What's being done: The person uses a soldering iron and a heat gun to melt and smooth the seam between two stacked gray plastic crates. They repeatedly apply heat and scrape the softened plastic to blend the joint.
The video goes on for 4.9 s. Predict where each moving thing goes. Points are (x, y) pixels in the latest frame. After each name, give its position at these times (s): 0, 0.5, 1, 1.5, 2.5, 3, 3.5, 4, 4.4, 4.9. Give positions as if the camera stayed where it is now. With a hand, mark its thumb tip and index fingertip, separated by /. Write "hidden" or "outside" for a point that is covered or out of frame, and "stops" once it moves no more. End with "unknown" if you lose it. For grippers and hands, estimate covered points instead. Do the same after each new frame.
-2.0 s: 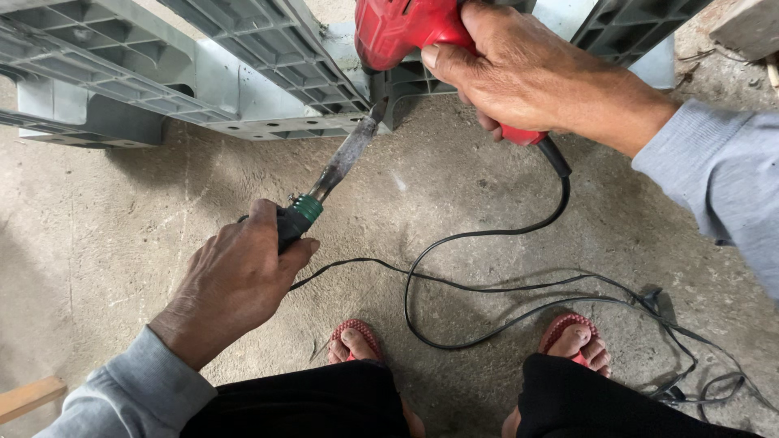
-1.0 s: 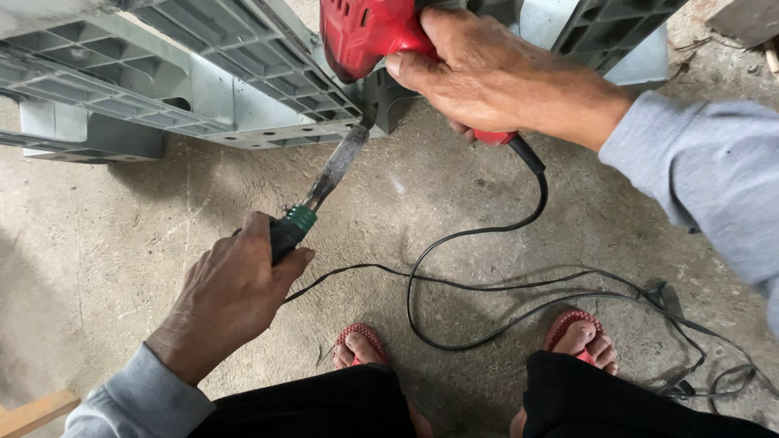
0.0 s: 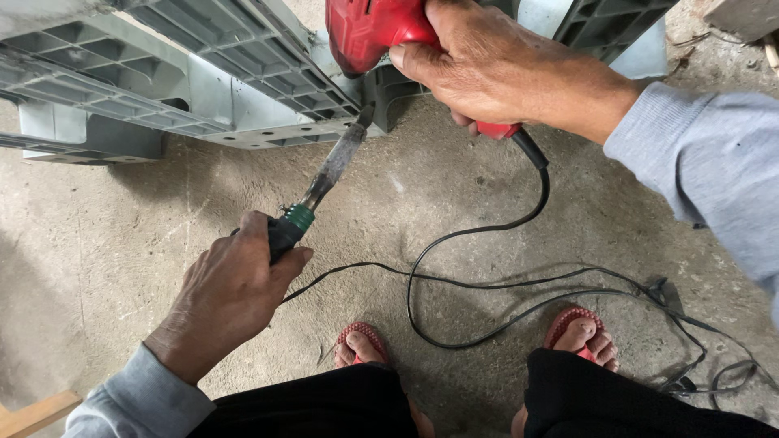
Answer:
red heat gun: (380, 27) (382, 27) (383, 29) (383, 28) (382, 31) (386, 26) (390, 31) (392, 36) (395, 44) (393, 44)
right hand: (399, 54)/(422, 51) (403, 55)/(426, 57) (402, 58)/(424, 59) (403, 57)/(420, 50) (406, 44)/(433, 68) (408, 41)/(438, 59) (420, 49)/(447, 68) (419, 61)/(430, 54) stops

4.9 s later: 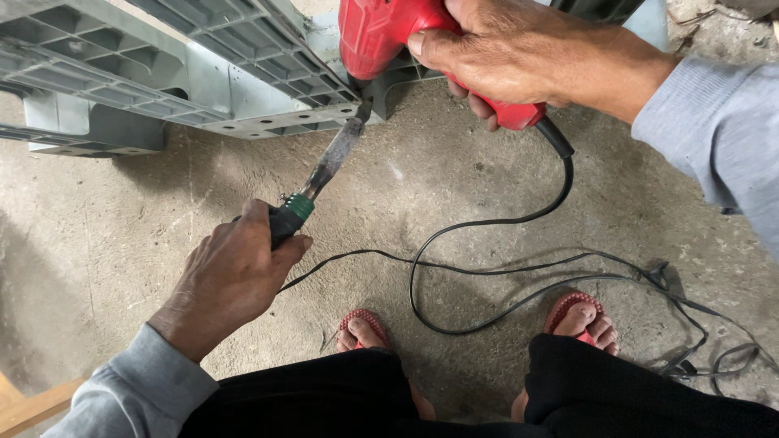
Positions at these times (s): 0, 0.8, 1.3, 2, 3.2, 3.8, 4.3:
red heat gun: (387, 27) (384, 20) (378, 17) (383, 21) outside outside outside
soldering iron with green and black handle: (304, 198) (304, 197) (302, 197) (303, 197) (283, 184) (278, 185) (269, 188)
left hand: (312, 238)/(273, 243) (312, 237)/(271, 244) (311, 238)/(271, 245) (312, 238)/(273, 248) (284, 229)/(250, 226) (280, 230)/(250, 234) (274, 230)/(236, 208)
right hand: (416, 46)/(429, 41) (415, 31)/(447, 59) (413, 27)/(447, 65) (417, 37)/(443, 57) (389, 23)/(415, 33) (380, 29)/(413, 42) (373, 30)/(400, 41)

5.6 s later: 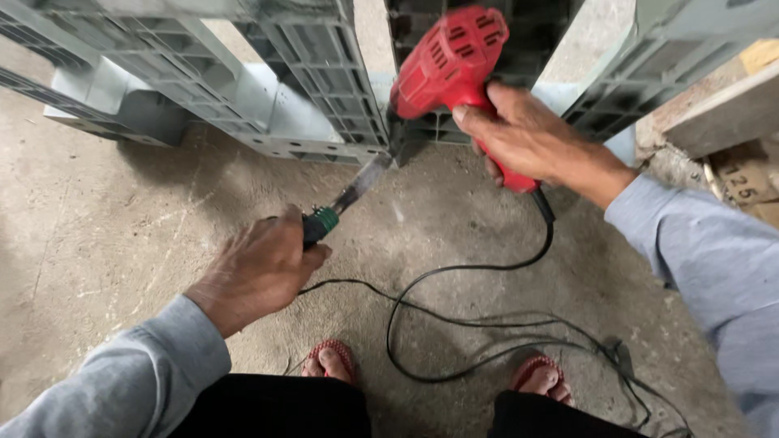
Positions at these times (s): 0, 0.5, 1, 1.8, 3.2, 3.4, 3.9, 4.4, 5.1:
red heat gun: (450, 75) (454, 75) (453, 75) (449, 76) (438, 79) (437, 79) (431, 73) (399, 50) (404, 30)
soldering iron with green and black handle: (331, 213) (337, 207) (338, 204) (337, 206) (337, 208) (337, 207) (339, 205) (348, 204) (352, 205)
left hand: (324, 251)/(292, 243) (328, 245)/(295, 240) (330, 244)/(298, 239) (330, 243)/(299, 240) (331, 244)/(296, 240) (330, 246)/(298, 241) (333, 244)/(298, 239) (342, 240)/(312, 236) (350, 249)/(311, 233)
right hand: (459, 117)/(473, 127) (463, 109)/(474, 119) (461, 110)/(472, 119) (458, 111)/(473, 120) (450, 113)/(468, 118) (448, 113)/(467, 119) (449, 106)/(456, 91) (442, 74)/(452, 58) (455, 65)/(460, 60)

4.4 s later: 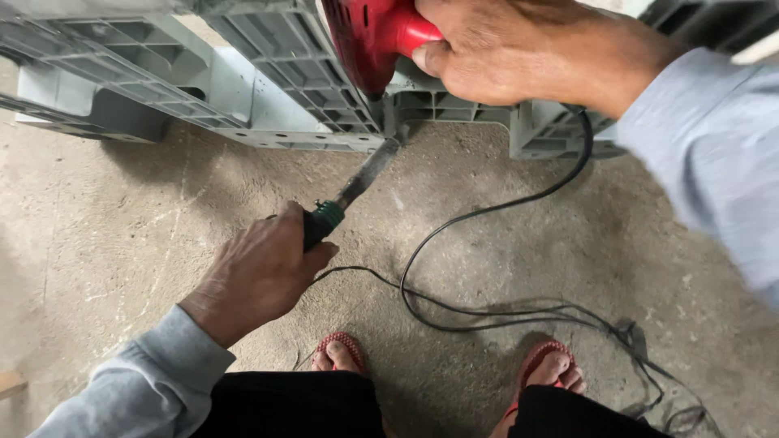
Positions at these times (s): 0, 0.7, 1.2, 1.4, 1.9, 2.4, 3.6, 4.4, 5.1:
red heat gun: (377, 34) (379, 11) outside outside (485, 18) (444, 14) outside outside outside
soldering iron with green and black handle: (336, 207) (340, 208) (348, 238) (323, 270) (318, 218) (307, 212) (302, 224) (301, 231) (251, 219)
left hand: (332, 247)/(300, 244) (341, 257)/(298, 241) (337, 276)/(324, 276) (328, 297)/(313, 288) (324, 243)/(315, 244) (324, 226)/(308, 224) (328, 242)/(318, 248) (326, 247)/(316, 254) (270, 248)/(257, 247)
right hand: (426, 59)/(437, 39) (439, 48)/(445, 41) (414, 32)/(429, 21) (448, 41)/(467, 31) (470, 42)/(500, 40) (444, 72)/(482, 63) (420, 70)/(441, 53) (403, 69)/(423, 54) (400, 63)/(425, 47)

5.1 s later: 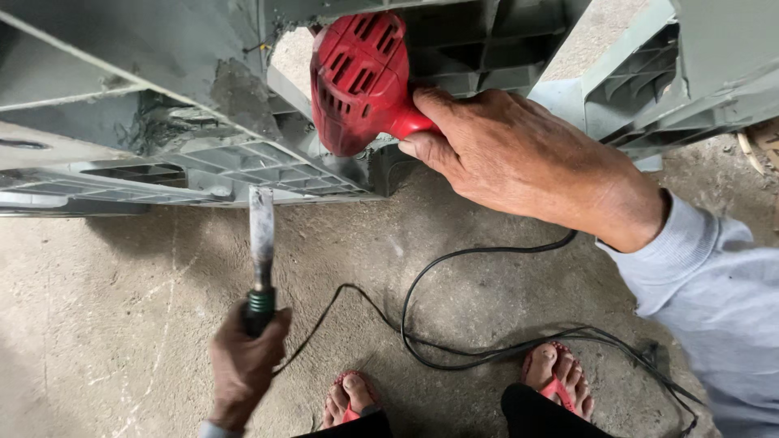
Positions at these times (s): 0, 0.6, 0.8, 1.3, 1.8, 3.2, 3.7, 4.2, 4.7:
red heat gun: (365, 91) (358, 88) (353, 92) (375, 101) (370, 106) (338, 110) (337, 113) (339, 105) (340, 106)
soldering iron with green and black handle: (262, 286) (230, 265) (227, 259) (227, 258) (238, 246) (259, 254) (279, 253) stops
left hand: (285, 315)/(271, 313) (248, 299)/(229, 305) (250, 293)/(233, 298) (251, 294)/(237, 299) (261, 282)/(248, 291) (281, 288)/(269, 295) (299, 285)/(287, 293) stops
right hand: (412, 153)/(433, 131) (409, 146)/(423, 123) (407, 145)/(425, 124) (419, 164)/(431, 138) (412, 167)/(426, 141) (390, 166)/(405, 143) (393, 171)/(401, 136) (396, 166)/(400, 130) (398, 159)/(403, 128)

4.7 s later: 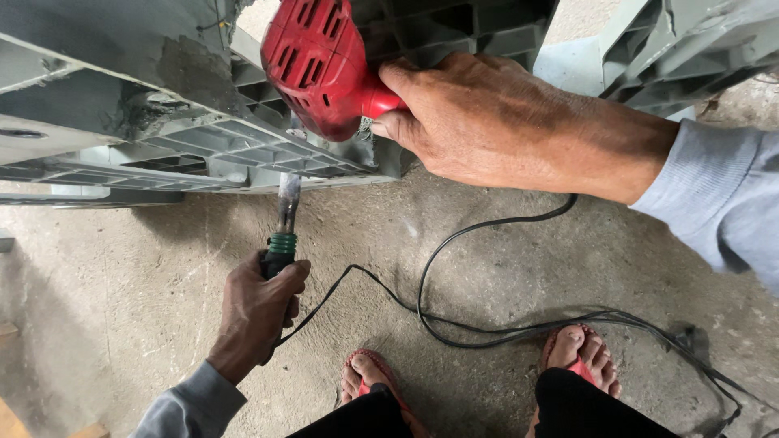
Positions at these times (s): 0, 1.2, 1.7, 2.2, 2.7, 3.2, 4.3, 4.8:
red heat gun: (324, 73) (338, 80) (345, 80) (348, 80) (365, 73) (366, 77) (375, 85) (374, 90)
right hand: (385, 125)/(393, 94) (388, 123)/(408, 103) (396, 124)/(420, 104) (399, 122)/(423, 105) (412, 115)/(443, 99) (414, 115)/(443, 97) (420, 127)/(454, 117) (422, 126)/(456, 117)

